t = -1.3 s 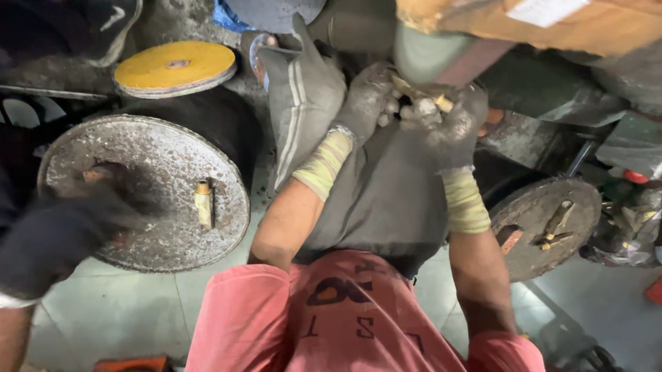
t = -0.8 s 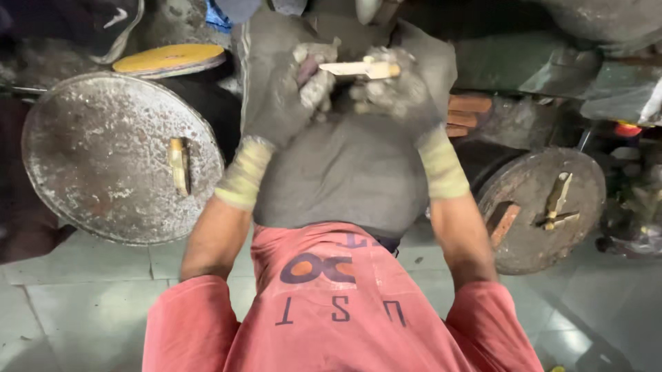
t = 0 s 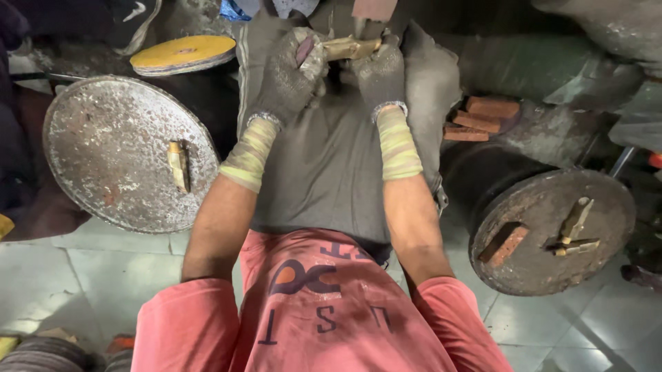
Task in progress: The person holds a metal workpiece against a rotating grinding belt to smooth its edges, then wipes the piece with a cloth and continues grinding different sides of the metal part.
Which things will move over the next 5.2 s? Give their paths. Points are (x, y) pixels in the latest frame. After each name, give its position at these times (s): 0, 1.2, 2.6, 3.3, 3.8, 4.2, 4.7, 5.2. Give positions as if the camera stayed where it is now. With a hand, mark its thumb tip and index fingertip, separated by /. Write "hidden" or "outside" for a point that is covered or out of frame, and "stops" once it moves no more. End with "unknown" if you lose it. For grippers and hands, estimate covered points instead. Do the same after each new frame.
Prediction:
brass metal workpiece: (350, 49) (358, 53) (357, 147) (347, 66) (393, 44) (388, 34) (367, 69) (386, 144)
reddish-brown polishing compound bar: (507, 246) (507, 246) (507, 246) (508, 196) (368, 98) (358, 82) (492, 188) (511, 240)
left hand: (323, 48)/(324, 43) (327, 48)/(329, 50) (338, 116)/(353, 103) (312, 24)/outside (358, 20)/outside (343, 11)/outside (327, 36)/(337, 16) (344, 97)/(367, 80)
right hand: (355, 50)/(362, 38) (364, 55)/(370, 42) (373, 147)/(394, 100) (494, 191)/(526, 184) (370, 93)/(380, 60) (358, 73)/(369, 40) (516, 177)/(526, 166) (428, 176)/(458, 154)

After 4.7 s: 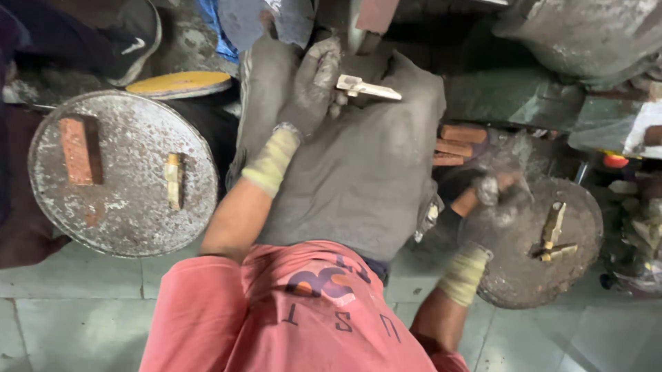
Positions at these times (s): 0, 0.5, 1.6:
brass metal workpiece: (367, 89) (393, 143) (381, 79)
reddish-brown polishing compound bar: (479, 193) (500, 243) (500, 243)
left hand: (335, 59)/(341, 45) (358, 100)/(375, 89) (345, 48)/(347, 28)
right hand: (498, 182)/(505, 173) (424, 180)/(449, 161) (411, 71)/(381, 76)

